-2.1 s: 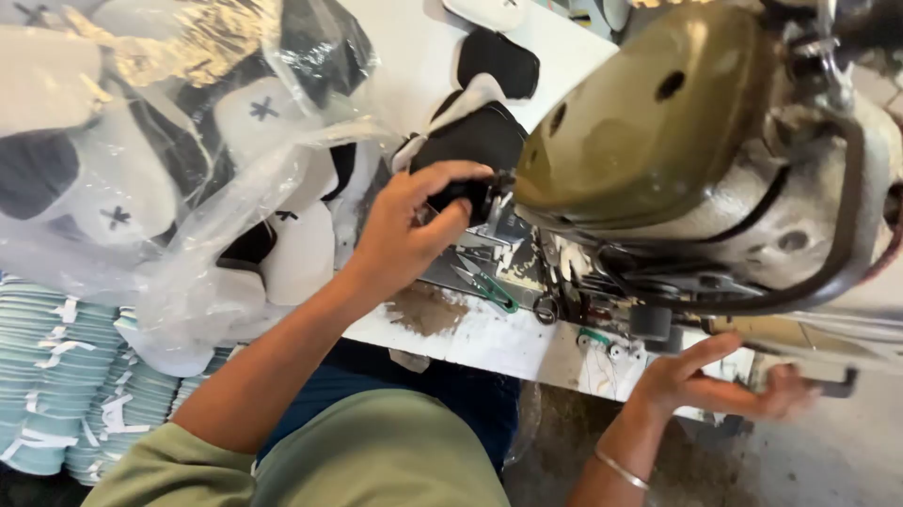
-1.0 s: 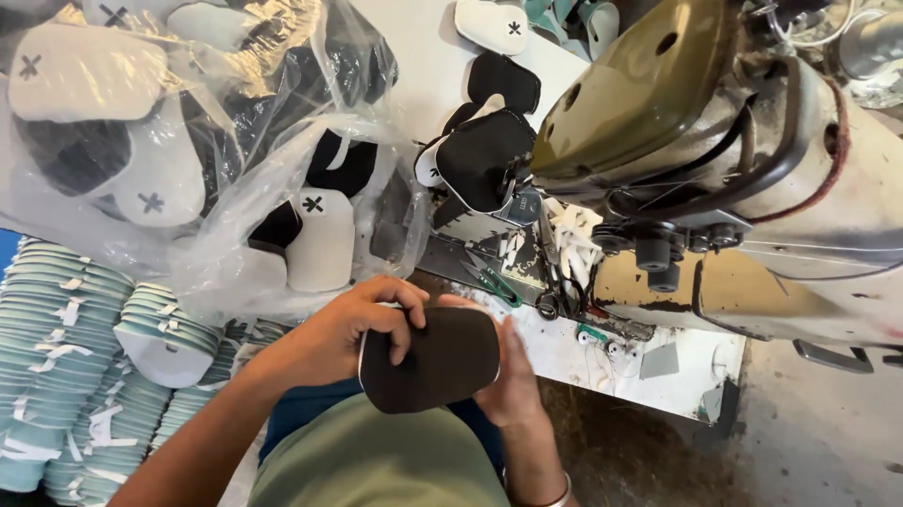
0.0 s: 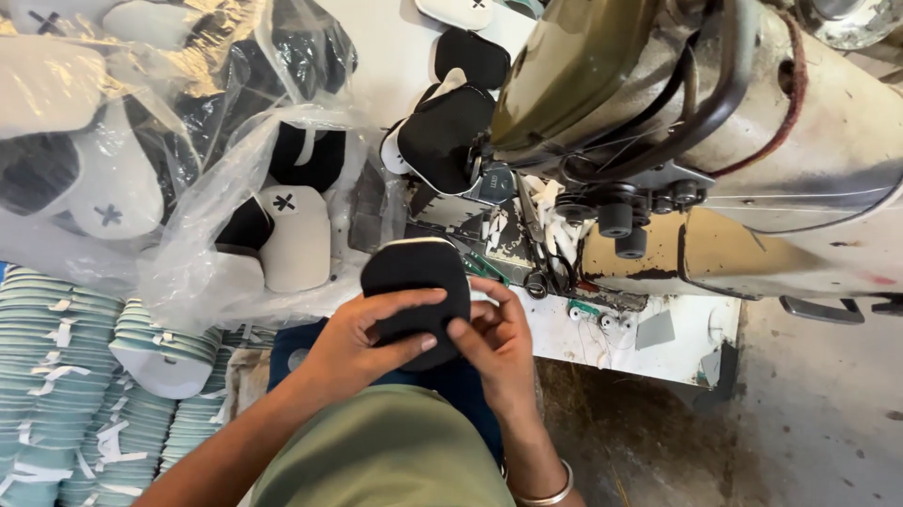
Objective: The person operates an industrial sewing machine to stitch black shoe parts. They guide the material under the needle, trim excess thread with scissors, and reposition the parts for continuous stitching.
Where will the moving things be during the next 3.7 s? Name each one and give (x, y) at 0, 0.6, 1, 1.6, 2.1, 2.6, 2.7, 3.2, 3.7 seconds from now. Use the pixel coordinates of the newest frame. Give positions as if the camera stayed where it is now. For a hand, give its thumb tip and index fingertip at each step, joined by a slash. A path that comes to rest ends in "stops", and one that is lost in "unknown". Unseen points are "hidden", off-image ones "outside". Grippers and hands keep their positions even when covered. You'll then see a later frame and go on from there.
black and white shoe tongue: (416, 301) (438, 221) (430, 199) (430, 186) (424, 177) (429, 137) (422, 138) (410, 155) (414, 199)
left hand: (426, 340)/(437, 296) (467, 270)/(449, 198) (445, 245)/(447, 175) (441, 235)/(450, 167) (427, 228)/(445, 155) (431, 190)/(456, 116) (434, 192)/(444, 115) (401, 178)/(388, 143) (425, 255)/(419, 224)
right hand: (456, 324)/(470, 285) (479, 195)/(510, 220) (464, 217)/(493, 214) (465, 222)/(486, 224) (458, 228)/(480, 237) (466, 198)/(493, 223) (471, 196)/(494, 223) (471, 205)/(502, 225) (473, 204)/(501, 224)

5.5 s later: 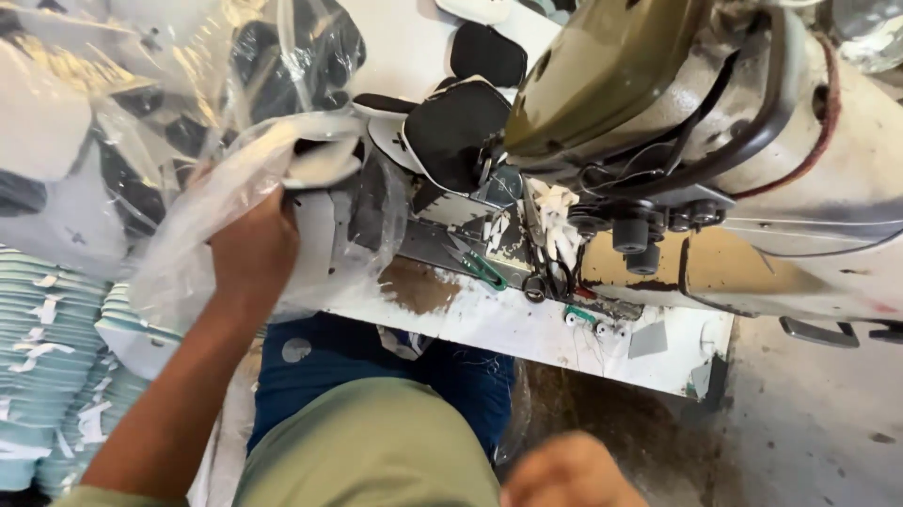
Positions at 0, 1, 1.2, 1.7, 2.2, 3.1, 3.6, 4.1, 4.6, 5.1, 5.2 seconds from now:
black and white shoe tongue: (319, 163) (390, 295) (383, 288) (390, 295) (381, 301) (386, 294) (385, 297) (391, 303) (391, 308) (419, 286) (423, 275)
left hand: (275, 201)/(277, 161) (343, 272)/(361, 251) (343, 271)/(358, 251) (345, 277)/(358, 254) (354, 273)/(367, 247) (378, 322)/(398, 292) (374, 324)/(399, 293) (407, 347)/(419, 329) (411, 354)/(418, 329) (446, 338)/(456, 284) (458, 328)/(462, 268)

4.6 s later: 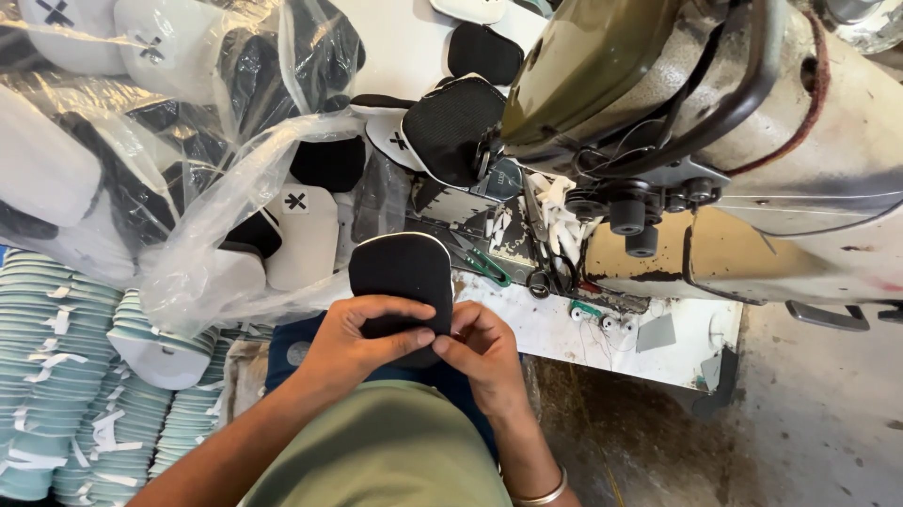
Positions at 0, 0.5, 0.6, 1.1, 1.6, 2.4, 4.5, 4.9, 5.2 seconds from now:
black and white shoe tongue: (453, 131) (453, 131) (453, 131) (453, 131) (453, 131) (453, 131) hidden (413, 118) (419, 131)
black and white shoe tongue: (402, 296) (426, 279) (429, 269) (433, 221) (436, 192) (446, 146) (426, 67) (313, 138) (330, 167)
green thread snips: (481, 262) (481, 262) (481, 262) (481, 262) (481, 262) (481, 262) (481, 262) (469, 258) (491, 240)
left hand: (422, 340)/(429, 316) (456, 324)/(466, 270) (469, 314)/(471, 254) (483, 255)/(461, 187) (465, 236)/(470, 166) (458, 188)/(483, 122) (452, 59)/(455, 78) (307, 120)/(334, 112) (330, 160)/(357, 143)
right hand: (443, 339)/(451, 324) (476, 276)/(476, 262) (477, 257)/(479, 247) (486, 211)/(512, 218) (483, 210)/(509, 220) (478, 198)/(504, 218) outside (470, 279)/(493, 254) (497, 264)/(496, 231)

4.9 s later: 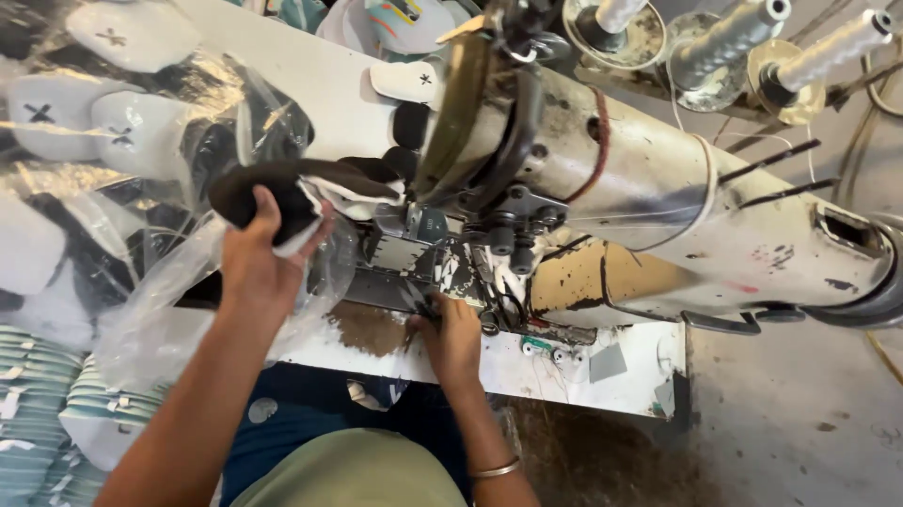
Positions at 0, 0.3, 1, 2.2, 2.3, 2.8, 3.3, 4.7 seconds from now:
black and white shoe tongue: (353, 183) (351, 193) (366, 203) hidden hidden (355, 205) stops
black and white shoe tongue: (268, 201) (279, 224) (359, 154) (374, 168) stops
green thread snips: (422, 303) (432, 284) (422, 296) (442, 325) (446, 323) (492, 290) (469, 247) (411, 300)
small metal bobbin cover: (399, 216) (399, 216) (399, 216) (389, 212) (384, 210) (368, 283) (368, 300) (368, 309)
left hand: (259, 187)/(283, 181) (274, 217)/(299, 203) (376, 158)/(356, 145) (383, 216)/(388, 206) (374, 208)/(369, 197) (384, 304)/(377, 291) (376, 301)/(374, 290) (349, 156)/(353, 163)
right hand: (415, 318)/(435, 295) (426, 299)/(426, 272) (408, 297)/(420, 283) (428, 314)/(439, 312) (436, 318)/(444, 311) (479, 292)/(504, 282) (470, 248)/(476, 244) (413, 311)/(400, 303)

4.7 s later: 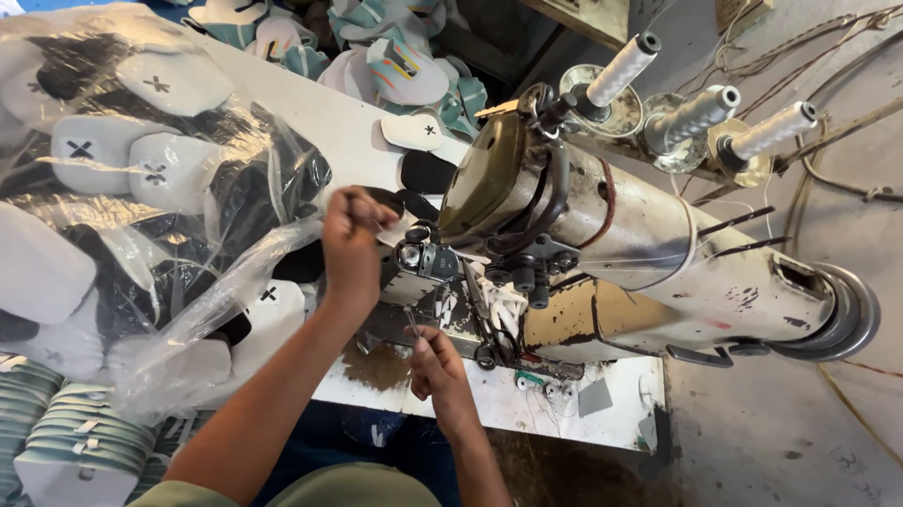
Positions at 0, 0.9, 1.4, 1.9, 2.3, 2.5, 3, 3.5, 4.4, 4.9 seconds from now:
green thread snips: (416, 331) (434, 328) (444, 326) (459, 389) (468, 433) (469, 446) (488, 479) (602, 484) (430, 451) (417, 441)
small bobbin with white thread: (411, 255) hidden hidden hidden (395, 420) (402, 436) (394, 435) (372, 411) (386, 437) (323, 392)
left hand: (370, 197)/(374, 203) (395, 279)/(403, 289) (373, 298)/(384, 289) (392, 408)/(402, 394) (393, 438)/(399, 415) (399, 450)/(408, 432) (398, 451)/(402, 429) (374, 424)/(375, 400) (385, 454)/(389, 419) (318, 399)/(334, 382)
right hand: (422, 341)/(408, 333) (417, 276)/(410, 287) (423, 319)/(410, 321) (399, 442)/(392, 446) (444, 425)/(433, 428) (443, 440)/(430, 442) (460, 471)/(452, 469) (582, 470)/(575, 464) (412, 452)/(408, 441) (459, 428)/(487, 405)

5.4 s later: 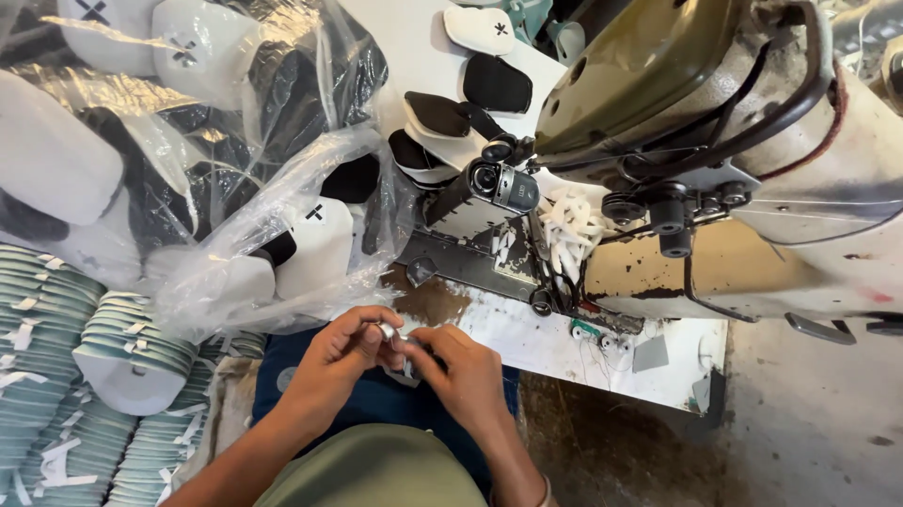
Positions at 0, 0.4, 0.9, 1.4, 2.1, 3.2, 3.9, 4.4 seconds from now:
green thread snips: (466, 363) (455, 353) (481, 296) (524, 272) stops
small bobbin with white thread: (387, 331) (377, 314) (384, 297) hidden hidden (467, 163) hidden hidden
left hand: (375, 328)/(396, 324) (365, 310)/(388, 309) (378, 297)/(398, 294) (494, 173)/(490, 166) (479, 165)/(466, 156) (479, 89)/(460, 73) (480, 165)/(488, 153) (484, 168)/(492, 160)
right hand: (408, 352)/(419, 332) (432, 356)/(444, 333) (457, 298)/(474, 281) (518, 401)/(518, 383) (457, 391)/(457, 374) (546, 430)/(561, 416) unknown

